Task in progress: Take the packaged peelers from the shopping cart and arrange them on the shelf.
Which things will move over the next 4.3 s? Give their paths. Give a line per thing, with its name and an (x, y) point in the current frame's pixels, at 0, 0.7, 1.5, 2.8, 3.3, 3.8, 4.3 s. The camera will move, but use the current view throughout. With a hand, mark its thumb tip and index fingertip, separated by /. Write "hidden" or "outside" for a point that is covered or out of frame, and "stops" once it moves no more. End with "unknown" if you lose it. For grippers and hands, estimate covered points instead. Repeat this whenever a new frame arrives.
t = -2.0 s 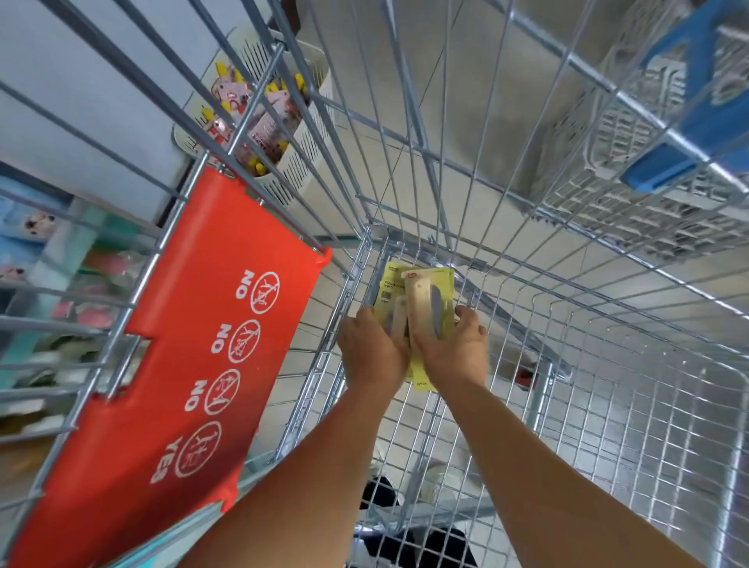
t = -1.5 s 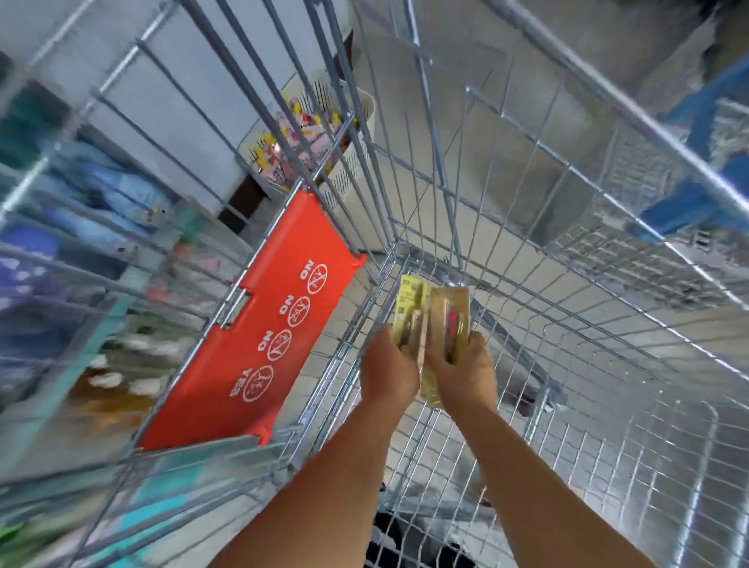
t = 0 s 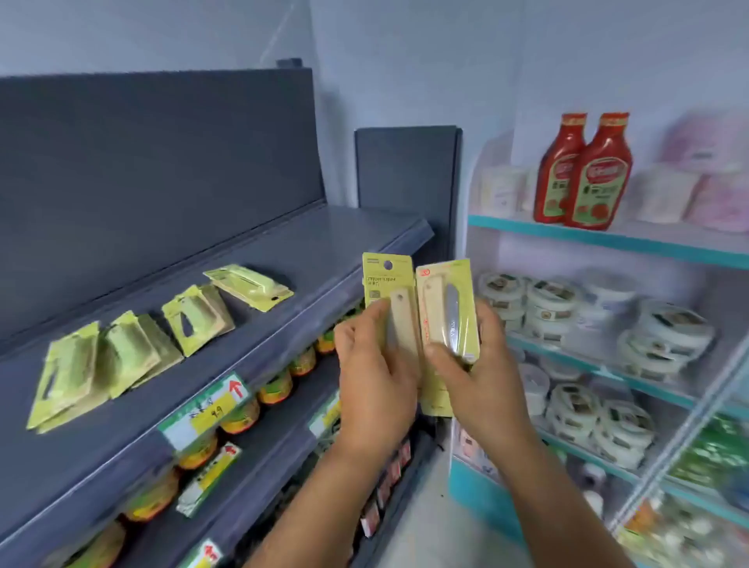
green peeler in yellow pack: (66, 372) (66, 372) (66, 372) (16, 390) (13, 385) (25, 366) (27, 364)
beige peeler in yellow pack: (76, 409) (76, 409) (76, 409) (76, 409) (82, 350) (71, 342) (87, 335)
green peeler in yellow pack: (126, 349) (126, 349) (126, 349) (140, 321) (141, 315) stops
green peeler in yellow pack: (158, 349) (158, 349) (158, 349) (135, 305) (85, 303) stops
beige peeler in yellow pack: (392, 310) (262, 226) (268, 273) (314, 266) stops
green peeler in yellow pack: (435, 392) (313, 264) hidden hidden hidden hidden hidden
beige peeler in yellow pack: (447, 313) (306, 218) (297, 263) (334, 254) stops
left hand: (397, 343)/(392, 295) (273, 237)/(271, 220) (297, 267)/(275, 244) (72, 390)/(37, 373) (43, 404)/(28, 369) (61, 380)/(40, 347) (97, 358)/(101, 328)
right hand: (428, 345)/(452, 298) (286, 222)/(300, 178) (297, 243)/(293, 233) (122, 356)/(109, 334) (123, 359)/(99, 367) (124, 347)/(78, 348) (153, 331)/(127, 323)

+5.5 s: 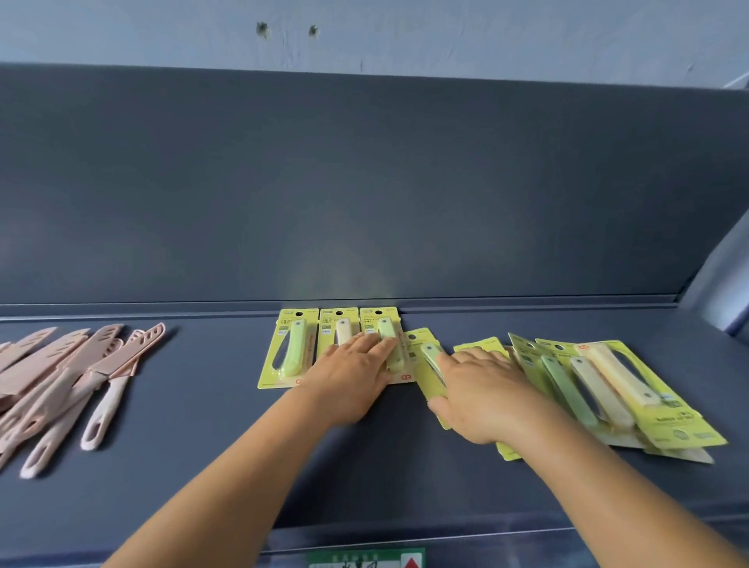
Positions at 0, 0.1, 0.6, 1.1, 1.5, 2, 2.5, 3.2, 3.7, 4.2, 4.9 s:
green peeler in yellow pack: (429, 367) (431, 363) (421, 335) (431, 342) stops
green peeler in yellow pack: (486, 357) (486, 357) (486, 357) (521, 388) (533, 349) (507, 334) (477, 329) (475, 340) stops
beige peeler in yellow pack: (551, 436) (551, 436) (551, 436) (551, 436) (551, 436) (599, 400) (549, 349) (618, 320) (673, 334) (673, 334) (557, 330)
beige peeler in yellow pack: hidden hidden hidden hidden (609, 431) (588, 341) (588, 341) (637, 342) (671, 346) (692, 341) (608, 299)
green peeler in yellow pack: (564, 390) (564, 390) (564, 390) (564, 390) (564, 390) (564, 390) (564, 390) (641, 372) (723, 374) outside outside
left hand: (394, 363)/(396, 327) (394, 365)/(396, 329) (396, 365)/(397, 330) (511, 426)/(499, 357) (517, 388)/(507, 344) (499, 371)/(496, 331) (495, 368)/(490, 330) (569, 368)/(567, 333) (617, 372)/(587, 350) (590, 338)/(581, 319) (542, 363)/(527, 335)
right hand: (425, 392)/(434, 345) (428, 383)/(443, 341) (428, 357)/(421, 339) (518, 364)/(499, 334) (534, 360)/(519, 333) (504, 411)/(504, 355) (515, 368)/(516, 331) (553, 377)/(563, 327) (629, 379)/(612, 346) (630, 346)/(634, 291) (593, 305)/(565, 282)

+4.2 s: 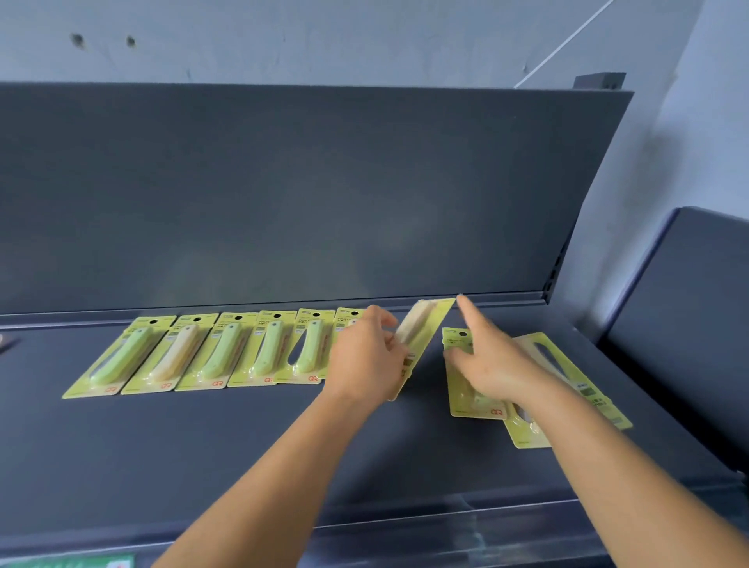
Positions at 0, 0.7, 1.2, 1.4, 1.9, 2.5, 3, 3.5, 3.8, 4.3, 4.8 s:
beige peeler in yellow pack: (348, 322) (340, 331) (345, 331) (348, 330) (349, 344) stops
beige peeler in yellow pack: (418, 337) (378, 299) (382, 333) (385, 336) (395, 336) stops
green peeler in yellow pack: (470, 375) (397, 357) (397, 357) (397, 357) (476, 357) (450, 326) (444, 318) (434, 327) stops
beige peeler in yellow pack: (410, 382) (410, 382) (410, 382) (410, 382) (516, 406) (474, 336) (483, 338) (484, 336) (470, 322) stops
beige peeler in yellow pack: (564, 375) (564, 375) (564, 375) (564, 375) (564, 375) (564, 375) (505, 332) (518, 313) (503, 287) (507, 341) (580, 341)
left hand: (395, 337)/(392, 319) (360, 364)/(361, 336) (368, 362)/(368, 334) (371, 363)/(373, 327) (489, 403)/(480, 357) (455, 363)/(452, 325) (489, 368)/(485, 326) (498, 355)/(487, 326) (517, 298)/(484, 269) (501, 311)/(529, 298) (582, 406)/(576, 371)
right hand: (443, 344)/(456, 289) (406, 305)/(385, 283) (376, 368)/(376, 331) (383, 365)/(381, 323) (502, 392)/(486, 364) (474, 340)/(467, 325) (500, 338)/(510, 310) (523, 324)/(544, 287) (501, 313)/(527, 267) (534, 337)/(519, 289) (605, 335)/(608, 308)

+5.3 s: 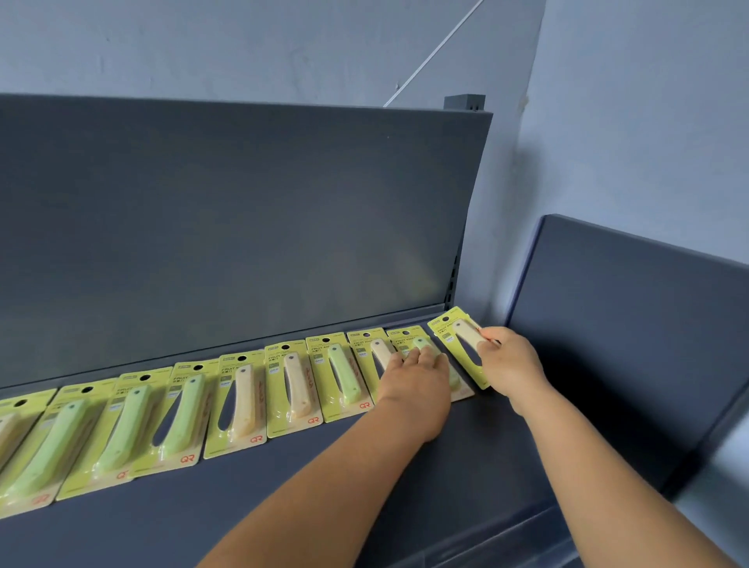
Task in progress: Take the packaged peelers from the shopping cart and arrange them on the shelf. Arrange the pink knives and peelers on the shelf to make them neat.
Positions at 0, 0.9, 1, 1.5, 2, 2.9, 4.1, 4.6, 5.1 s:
green peeler in yellow pack: (424, 354) (410, 342) (408, 343) (394, 381) hidden hidden hidden hidden hidden
beige peeler in yellow pack: (466, 343) (438, 334) (429, 329) (412, 363) hidden hidden hidden hidden hidden
left hand: (424, 396)/(439, 344) (432, 370)/(417, 329) (408, 372)/(402, 326) (115, 494)/(108, 415) unknown
right hand: (486, 339)/(479, 329) (454, 348)/(447, 314) (433, 340)/(430, 311) (152, 468)/(169, 403) outside unknown

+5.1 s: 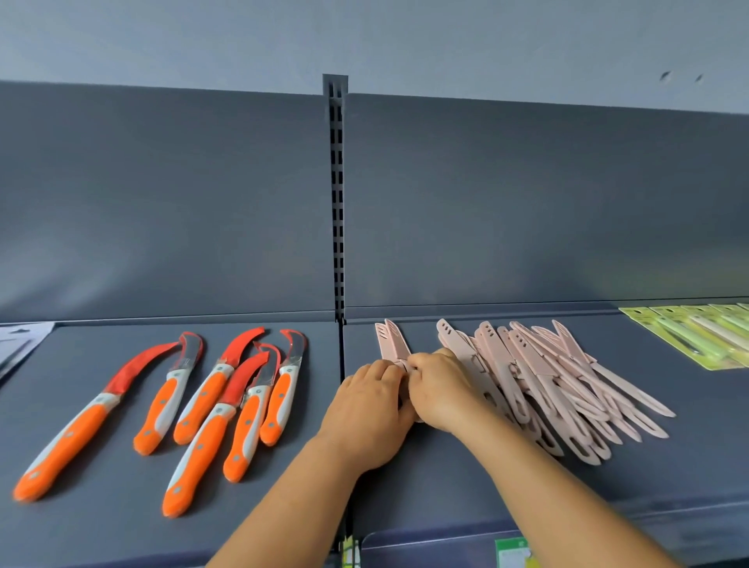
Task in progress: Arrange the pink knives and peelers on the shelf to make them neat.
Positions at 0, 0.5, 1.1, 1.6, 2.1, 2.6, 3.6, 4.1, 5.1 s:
pink sheathed knife: (456, 343) (455, 339) (430, 356) (419, 356) (412, 352) (411, 350) (410, 352) stops
pink sheathed knife: hidden hidden (451, 336) (455, 345) (445, 356) (428, 352) (423, 351) stops
pink sheathed knife: hidden hidden hidden hidden (456, 343) (456, 343) (444, 355) (439, 350) (434, 349)
pink sheathed knife: hidden hidden hidden hidden hidden hidden (455, 343) (471, 359) (447, 352)
left hand: (420, 387)/(414, 355) (430, 384)/(428, 349) (437, 394)/(429, 364) (436, 391)/(430, 351) (448, 395)/(440, 364) (452, 397)/(446, 362) (458, 399)/(456, 372) (484, 398)/(476, 362) (474, 401)/(462, 360)
right hand: (416, 364)/(408, 367) (447, 360)/(442, 348) (446, 366)/(427, 360) (463, 374)/(442, 380) (470, 387)/(461, 374) (445, 381)/(435, 382) (468, 371)/(464, 382) (495, 386)/(474, 364) (479, 359)/(467, 367)

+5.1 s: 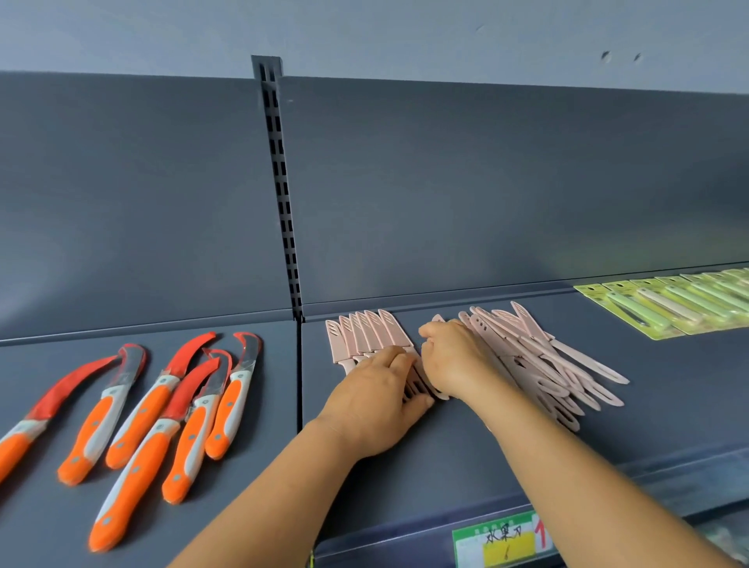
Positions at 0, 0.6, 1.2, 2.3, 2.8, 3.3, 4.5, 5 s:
pink sheathed knife: (440, 321) (450, 343) (410, 338) (418, 343) (417, 344) (412, 344) (408, 342) (420, 343)
pink sheathed knife: hidden hidden hidden (464, 358) (469, 370) (463, 372) (425, 346) (428, 343)
pink sheathed knife: hidden hidden hidden hidden (474, 350) (465, 348) (442, 319) (473, 337)
left hand: (432, 391)/(420, 350) (441, 389)/(432, 356) (438, 389)/(424, 360) (456, 386)/(445, 360) (453, 384)/(446, 356) (450, 383)/(444, 356) (450, 386)/(438, 360) (469, 386)/(452, 363)
right hand: (437, 347)/(426, 356) (472, 380)/(441, 326) (429, 347)/(417, 351) (477, 361)/(469, 342) (499, 363)/(478, 341) (469, 348)/(466, 345) (449, 338)/(455, 355) (500, 357)/(489, 342)

